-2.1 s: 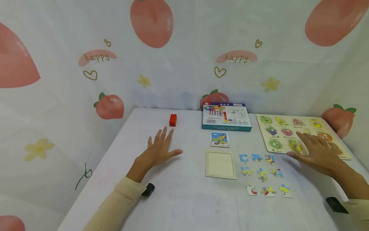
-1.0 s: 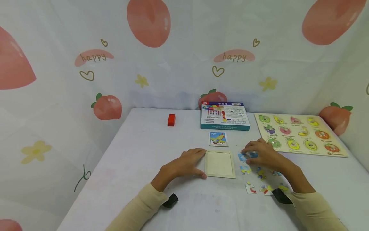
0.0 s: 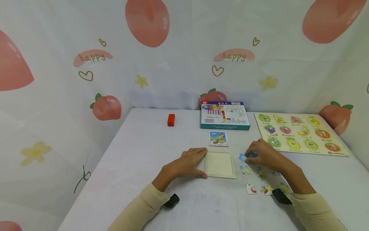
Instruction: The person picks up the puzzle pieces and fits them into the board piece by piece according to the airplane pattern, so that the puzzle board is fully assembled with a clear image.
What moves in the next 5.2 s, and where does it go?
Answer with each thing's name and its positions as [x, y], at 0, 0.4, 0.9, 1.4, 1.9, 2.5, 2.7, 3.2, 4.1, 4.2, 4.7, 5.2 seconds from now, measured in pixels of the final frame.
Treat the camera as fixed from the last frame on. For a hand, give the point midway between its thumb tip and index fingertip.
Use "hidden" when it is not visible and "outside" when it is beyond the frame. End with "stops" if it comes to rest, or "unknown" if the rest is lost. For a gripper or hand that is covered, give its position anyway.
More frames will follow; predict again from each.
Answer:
blue corner puzzle piece with cloud: [243, 157] [239, 155] [224, 154] [213, 156] stops
right hand: [244, 160] [241, 158] [226, 157] [215, 158] [212, 158] [212, 156] [212, 156] [216, 157] [247, 156] [251, 156] [256, 159] [255, 159]

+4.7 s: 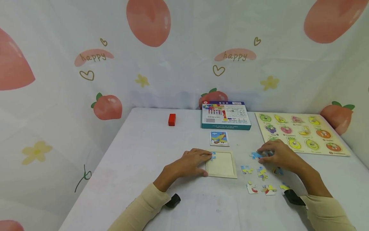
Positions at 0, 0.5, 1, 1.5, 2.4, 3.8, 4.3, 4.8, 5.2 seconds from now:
blue sky edge puzzle piece: [255, 155] [255, 156] [253, 155] [239, 157] [221, 155] stops
right hand: [257, 158] [256, 159] [254, 158] [241, 159] [223, 158] [219, 158] [218, 157] [221, 157] [241, 156]

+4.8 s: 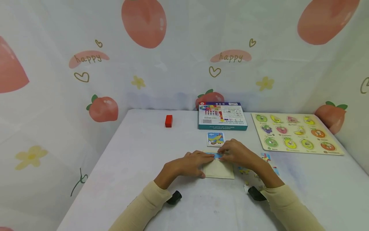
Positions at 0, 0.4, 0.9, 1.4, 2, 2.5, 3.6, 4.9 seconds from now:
corner puzzle piece with red airplane tail: [266, 157] [266, 157] [266, 157] [266, 157] [266, 157] [265, 158] [236, 156] [225, 157]
right hand: [218, 158] [238, 157] [262, 157] [268, 158] [267, 160] [266, 160] [237, 157] [223, 159]

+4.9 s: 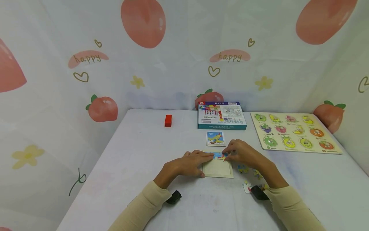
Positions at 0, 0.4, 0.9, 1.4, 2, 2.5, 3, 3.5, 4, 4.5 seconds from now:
blue and yellow edge puzzle piece: [243, 169] [243, 169] [243, 169] [243, 169] [243, 169] [243, 169] [242, 169] [235, 166] [221, 164] [211, 164]
right hand: [222, 158] [222, 158] [222, 158] [223, 157] [241, 170] [244, 173] [243, 174] [237, 169] [223, 167] [212, 167]

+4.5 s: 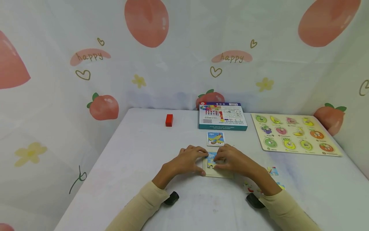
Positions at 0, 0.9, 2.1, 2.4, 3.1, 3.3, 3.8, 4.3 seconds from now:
right hand: [213, 167] [209, 165] [209, 165] [210, 163] [211, 163] [212, 162] [230, 164] [252, 172]

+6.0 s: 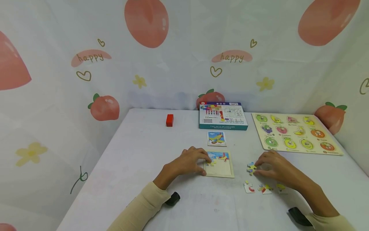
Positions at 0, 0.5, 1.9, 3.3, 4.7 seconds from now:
center puzzle piece with yellow airplane body: [251, 168] [236, 163] [217, 162] stops
right hand: [253, 173] [239, 167] [219, 165] [218, 164] [249, 162]

